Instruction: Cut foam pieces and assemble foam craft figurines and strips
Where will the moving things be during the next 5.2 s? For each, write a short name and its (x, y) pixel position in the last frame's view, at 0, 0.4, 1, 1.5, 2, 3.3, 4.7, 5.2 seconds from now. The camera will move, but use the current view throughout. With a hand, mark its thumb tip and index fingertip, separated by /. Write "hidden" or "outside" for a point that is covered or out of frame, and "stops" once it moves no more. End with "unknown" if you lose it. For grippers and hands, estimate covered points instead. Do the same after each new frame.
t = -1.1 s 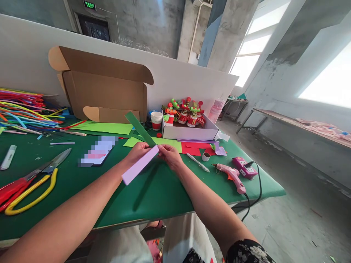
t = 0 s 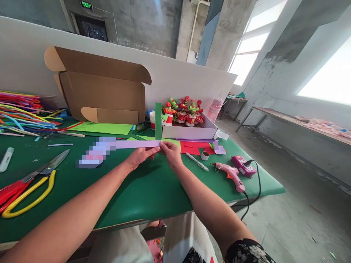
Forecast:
purple foam strip: (137, 144) (133, 145) (130, 144) (137, 132) (137, 135) (133, 139) (135, 136) (134, 135)
dark green foam strip: (159, 122) (159, 124) (161, 130) (171, 131) (173, 131) (168, 129) (166, 132) (164, 135)
left hand: (160, 148)/(160, 149) (157, 144)/(151, 149) (156, 144)/(152, 150) (158, 148)/(155, 152) (158, 147)/(156, 152) (157, 147)/(153, 151) (158, 146)/(154, 148) (158, 146)/(155, 148)
right hand: (158, 141)/(159, 145) (155, 143)/(157, 147) (155, 145)/(158, 149) (156, 144)/(160, 149) (157, 142)/(159, 148) (154, 145)/(160, 150) (151, 148)/(158, 153) (152, 148)/(157, 153)

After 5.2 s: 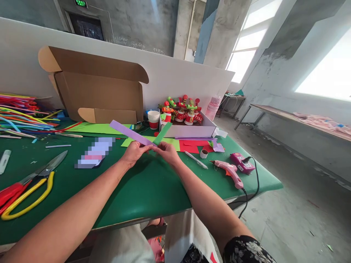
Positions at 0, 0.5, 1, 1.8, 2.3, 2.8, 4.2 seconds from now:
purple foam strip: (132, 134) (139, 132) (136, 134) (135, 133) (135, 132) (134, 133) (138, 131)
dark green foam strip: (162, 134) (174, 133) (174, 135) (167, 131) (169, 131) (162, 140) (140, 165)

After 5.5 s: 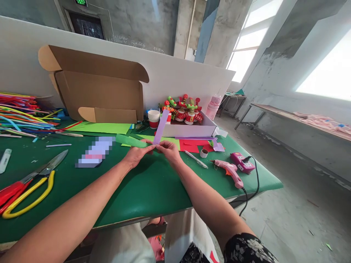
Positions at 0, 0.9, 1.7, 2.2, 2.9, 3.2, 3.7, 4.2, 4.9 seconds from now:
purple foam strip: (161, 128) (163, 129) (154, 128) (163, 129) (169, 130) (172, 131) (172, 130) (167, 128) (166, 129)
dark green foam strip: (132, 141) (136, 139) (131, 141) (136, 144) (137, 137) (138, 137) (140, 133) (135, 135) (136, 135)
left hand: (156, 144)/(152, 146) (156, 143)/(151, 144) (156, 143)/(149, 146) (157, 146)/(152, 148) (160, 147)/(154, 153) (160, 150)/(155, 152) (159, 148)/(156, 151) (157, 145)/(152, 148) (156, 144)/(150, 150)

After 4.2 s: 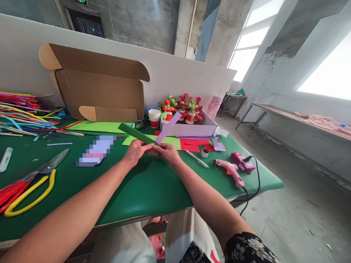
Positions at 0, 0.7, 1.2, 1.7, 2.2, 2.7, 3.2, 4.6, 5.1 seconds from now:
purple foam strip: (168, 127) (167, 128) (171, 130) (169, 128) (157, 149) (142, 157) (142, 164) (138, 136) (138, 137)
dark green foam strip: (137, 134) (137, 135) (140, 134) (138, 135) (139, 136) (138, 136) (141, 135) (165, 130) (166, 128)
right hand: (151, 144)/(156, 149) (149, 147)/(156, 151) (155, 142)/(158, 144) (155, 141)/(157, 144) (160, 146)/(153, 144) (155, 145)/(150, 146) (152, 145)/(155, 146) (154, 141)/(159, 145) (154, 141)/(160, 144)

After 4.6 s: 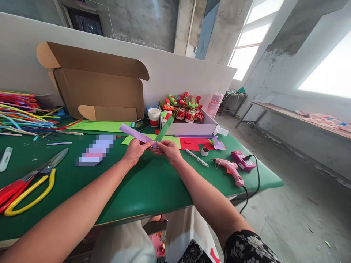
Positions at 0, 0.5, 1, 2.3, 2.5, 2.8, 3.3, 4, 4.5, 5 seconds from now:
purple foam strip: (137, 135) (138, 136) (136, 135) (136, 136) (137, 136) (139, 136) (138, 135) (150, 125) (142, 130) (144, 134)
dark green foam strip: (165, 129) (166, 127) (164, 127) (164, 127) (163, 127) (167, 130) (165, 130) (176, 130) (170, 132) (172, 129)
left hand: (156, 141)/(152, 142) (158, 142)/(154, 143) (157, 142)/(154, 143) (156, 142)/(153, 142) (156, 142)/(152, 143) (158, 144)/(154, 143) (155, 140)/(153, 141) (158, 139)/(153, 145) (158, 138)/(156, 143) (161, 136)/(158, 140)
right hand: (153, 140)/(159, 144) (154, 140)/(160, 143) (154, 140)/(158, 145) (152, 145)/(158, 147) (152, 145)/(158, 148) (153, 143)/(158, 147) (154, 142)/(159, 147) (159, 136)/(163, 144) (153, 140)/(161, 149) (159, 138)/(166, 145)

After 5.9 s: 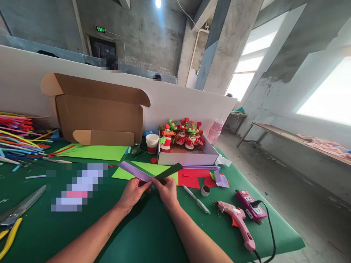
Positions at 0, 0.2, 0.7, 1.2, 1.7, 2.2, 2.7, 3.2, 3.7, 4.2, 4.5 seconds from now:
purple foam strip: (136, 172) (135, 171) (135, 172) (135, 170) (135, 169) (132, 168) (136, 167) (159, 155) (159, 160) (159, 161) (160, 163)
dark green foam strip: (168, 172) (169, 171) (168, 170) (167, 167) (165, 174) (147, 190) (139, 203) (143, 178) (133, 177) stops
left hand: (157, 182)/(154, 184) (156, 181)/(153, 184) (156, 181)/(153, 185) (154, 180)/(151, 182) (154, 180)/(151, 181) (152, 177)/(149, 178) (154, 182)/(153, 181) (153, 179)/(152, 179) (154, 179)/(151, 182) stops
right hand: (151, 178)/(151, 181) (152, 177)/(151, 180) (152, 178)/(152, 180) (153, 177)/(153, 179) (154, 177)/(154, 179) (152, 184)/(147, 176) (153, 178)/(151, 178) (158, 173)/(158, 176) (152, 177)/(155, 180) stops

